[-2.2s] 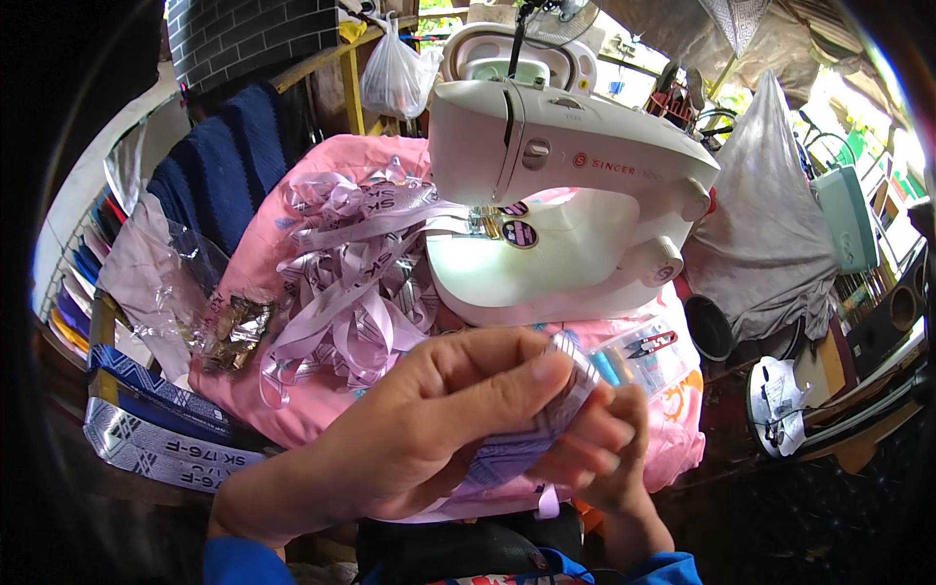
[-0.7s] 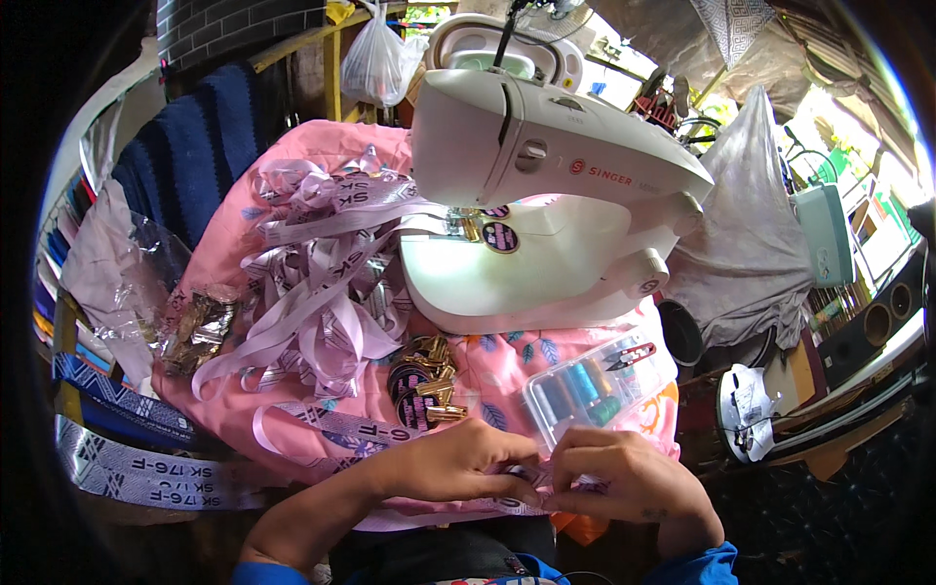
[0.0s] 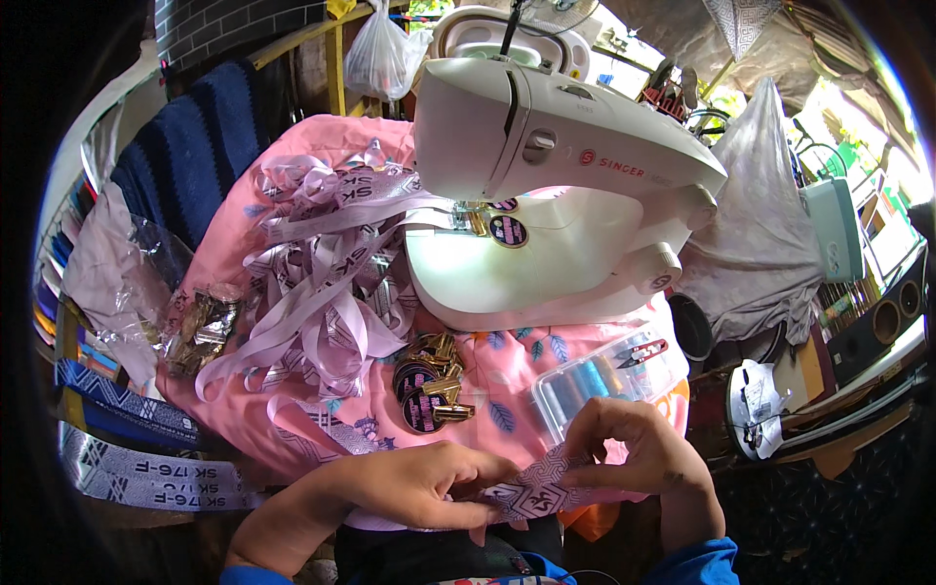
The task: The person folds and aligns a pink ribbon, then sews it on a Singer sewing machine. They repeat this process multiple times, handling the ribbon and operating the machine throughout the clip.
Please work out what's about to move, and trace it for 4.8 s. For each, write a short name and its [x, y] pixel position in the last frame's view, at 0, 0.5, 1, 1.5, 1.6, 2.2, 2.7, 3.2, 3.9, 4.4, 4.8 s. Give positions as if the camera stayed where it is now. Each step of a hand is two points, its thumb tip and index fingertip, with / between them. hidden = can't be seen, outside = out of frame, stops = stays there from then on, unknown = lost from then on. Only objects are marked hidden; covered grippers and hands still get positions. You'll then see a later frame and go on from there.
pink printed ribbon: [512, 497] [521, 495] [521, 491] [527, 496] [524, 499] [400, 499] [454, 502] [459, 508] [438, 515] [445, 513] [451, 513]
gold medal with black and pink face: [421, 408] [421, 408] [421, 408] [421, 408] [421, 408] [421, 408] [436, 402] [449, 397] [460, 411] [441, 416] [434, 448]
left hand: [506, 518]/[529, 507] [497, 514]/[534, 501] [512, 502]/[516, 498] [514, 506]/[519, 502] [516, 505]/[522, 508] [521, 506]/[543, 530] [446, 418]/[449, 409] [455, 427]/[461, 398] [451, 426]/[461, 398] [424, 428]/[430, 391] [445, 463]/[448, 410]
right hand: [565, 483]/[563, 452] [553, 499]/[541, 452] [559, 485]/[565, 455] [560, 481]/[575, 460] [582, 466]/[582, 462] [576, 498]/[565, 497] [576, 455]/[556, 459] [546, 431]/[534, 445] [535, 441]/[524, 447] [502, 454]/[492, 456] [487, 462]/[483, 464]

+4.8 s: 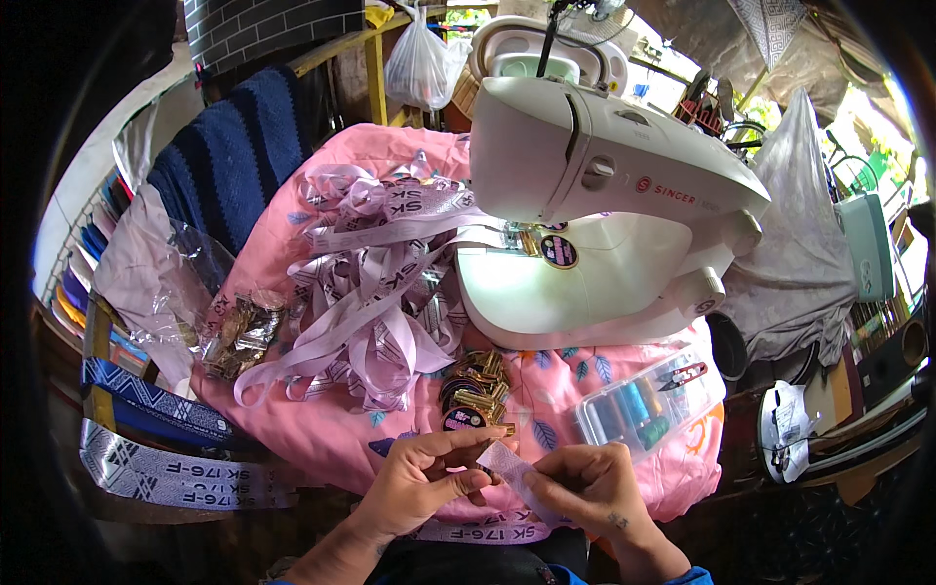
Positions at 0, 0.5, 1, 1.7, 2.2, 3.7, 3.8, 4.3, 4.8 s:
pink printed ribbon: [490, 528] [496, 524] [502, 523] [504, 515] [494, 527] [413, 397] stops
gold medal with black and pink face: [481, 467] [481, 465] [482, 464] [487, 456] [491, 450] [561, 290] [557, 283] [556, 271] [555, 270]
left hand: [489, 480]/[495, 429] [488, 488]/[487, 434] [498, 500]/[500, 458] [497, 496]/[505, 458] [482, 490]/[473, 473] [515, 263]/[512, 271] [497, 251]/[489, 248] [481, 257]/[490, 234] [491, 270]/[506, 261]
right hand: [529, 480]/[524, 482] [537, 489]/[535, 489] [522, 480]/[521, 487] [521, 475]/[516, 483] [519, 455]/[502, 465] [529, 268]/[538, 291] [523, 266]/[536, 280] [524, 259]/[534, 256] [520, 260]/[529, 254]

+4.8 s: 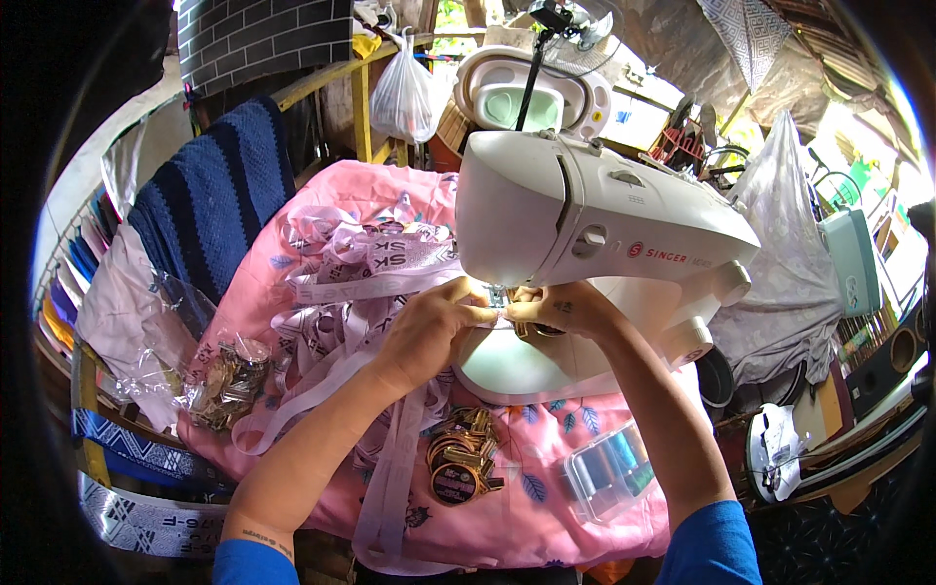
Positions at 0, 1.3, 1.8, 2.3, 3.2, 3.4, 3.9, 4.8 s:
pink printed ribbon: [399, 446] [402, 443] [402, 440] [403, 438] [381, 265] [413, 309] stops
gold medal with black and pink face: [543, 326] [542, 319] [542, 310] [547, 307] stops
pink printed ribbon: hidden hidden hidden hidden [431, 568] [431, 568] [448, 574] [524, 554]
left hand: [478, 327]/[493, 317] [474, 318]/[480, 308] [477, 308]/[486, 296] [477, 305]/[487, 291] [303, 276]/[300, 229] [292, 364]/[251, 305] outside outside
right hand: [507, 314]/[516, 306] [522, 303]/[532, 283] [524, 285]/[527, 269] [525, 278]/[531, 254] outside [533, 581]/[518, 568] outside/[539, 584] [607, 555]/[613, 552]

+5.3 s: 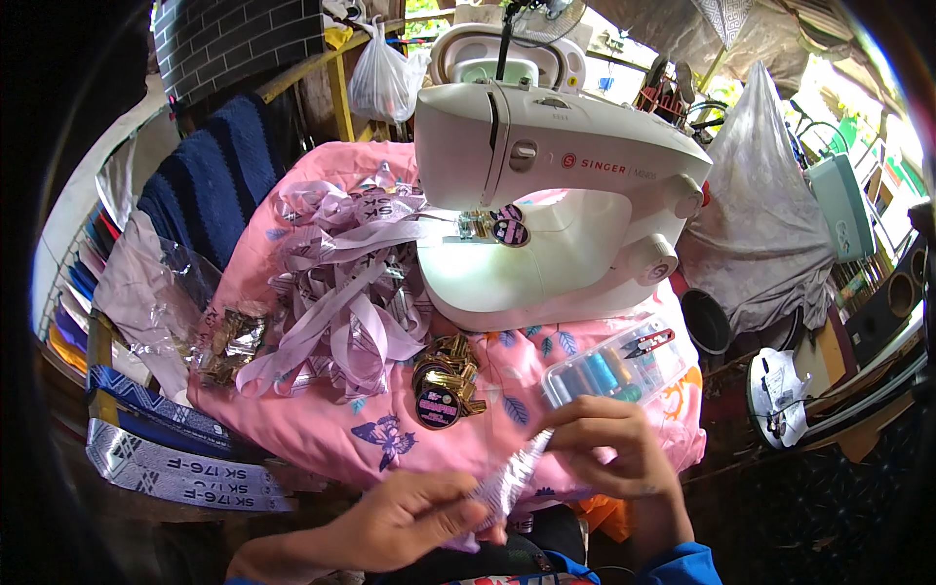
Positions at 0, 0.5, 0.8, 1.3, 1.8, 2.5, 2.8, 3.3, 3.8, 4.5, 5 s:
pink printed ribbon: [505, 486] [437, 411] [361, 409] [433, 420] [438, 431] [505, 461] [517, 473] [510, 471] [526, 476] [538, 481] [525, 480]
left hand: [479, 515]/[492, 515] [413, 389]/[466, 337] [235, 332]/[325, 297] [256, 350]/[270, 373] [308, 385]/[292, 361] [540, 432]/[540, 445] [515, 472]/[533, 463] [509, 482]/[521, 458] [517, 480]/[525, 474] [526, 480]/[534, 484] [520, 465]/[533, 490]
right hand: [559, 474]/[544, 453] [401, 491]/[423, 444] [391, 486]/[401, 469] [600, 476]/[601, 468] [571, 459]/[570, 450] [544, 451]/[551, 431] [542, 474]/[539, 442] [555, 451]/[554, 418] [574, 460]/[572, 429] [593, 457]/[587, 437] [574, 455]/[551, 451]

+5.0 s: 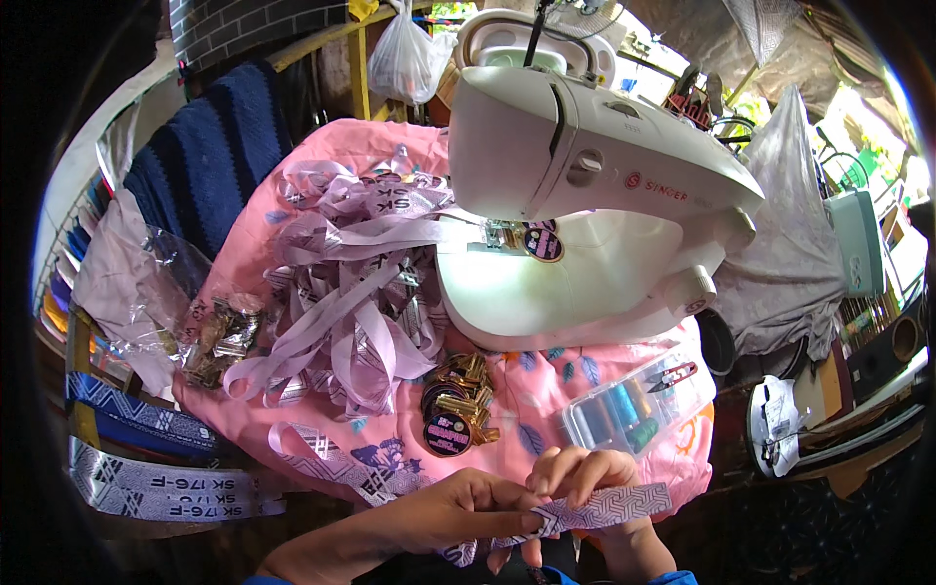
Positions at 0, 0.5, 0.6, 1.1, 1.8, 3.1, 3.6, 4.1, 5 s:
pink printed ribbon: [534, 519] [452, 519] [451, 516] [446, 490] [480, 498] [490, 497] [495, 498] [488, 500] [402, 473]
gold medal with black and pink face: [448, 434] [448, 434] [448, 434] [458, 427] [487, 423] [507, 425] [497, 424] [487, 423] [543, 446]
left hand: [537, 517]/[546, 538] [464, 429]/[469, 406] [461, 416]/[464, 394] [457, 399]/[447, 389] [485, 461]/[475, 410] [499, 473]/[494, 426] [507, 472]/[515, 438] [471, 465]/[474, 445] [498, 410]/[493, 401]
right hand: [596, 510]/[572, 504] [620, 505]/[599, 510] [597, 490]/[580, 492] [547, 461]/[541, 465] [536, 455]/[540, 460] [524, 461]/[533, 462] [528, 452]/[525, 456] [522, 444]/[509, 452] [513, 397]/[504, 406]

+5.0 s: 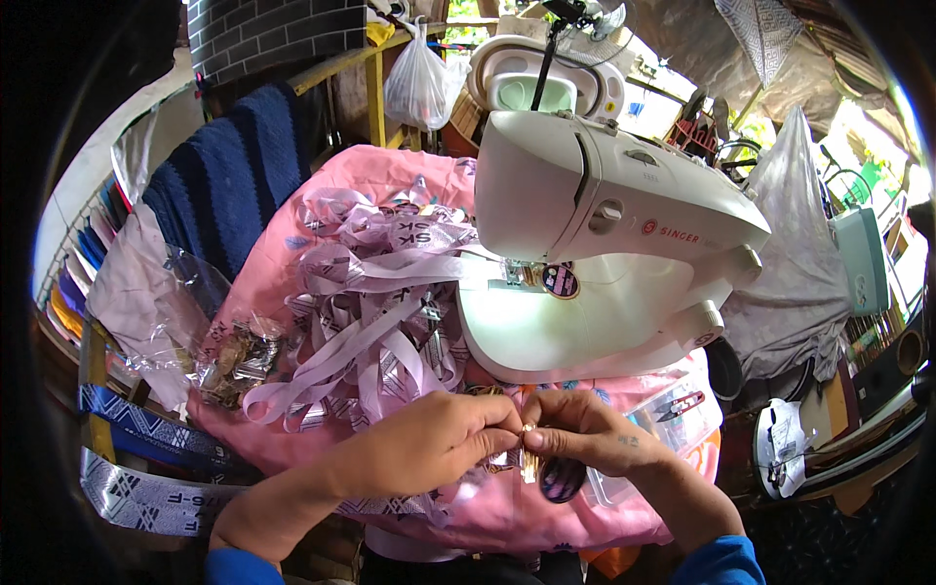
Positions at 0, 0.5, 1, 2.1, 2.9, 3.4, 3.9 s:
pink printed ribbon: [424, 500] [437, 473] [403, 416] [396, 398] [398, 397] [399, 390] [398, 387]
gold medal with black and pink face: [559, 475] [554, 419] [548, 327] [547, 301] [558, 302] [560, 297] [557, 291]
left hand: [517, 442]/[512, 433] [523, 396]/[519, 361] [489, 298]/[493, 279] [490, 309]/[498, 299] [485, 301]/[501, 288] [484, 295]/[494, 285] [483, 292]/[500, 278]
right hand: [531, 430]/[521, 437] [528, 390]/[521, 403] [526, 306]/[538, 320] [524, 296]/[546, 291] [530, 308]/[527, 289] [534, 311]/[532, 284] [533, 304]/[532, 279]

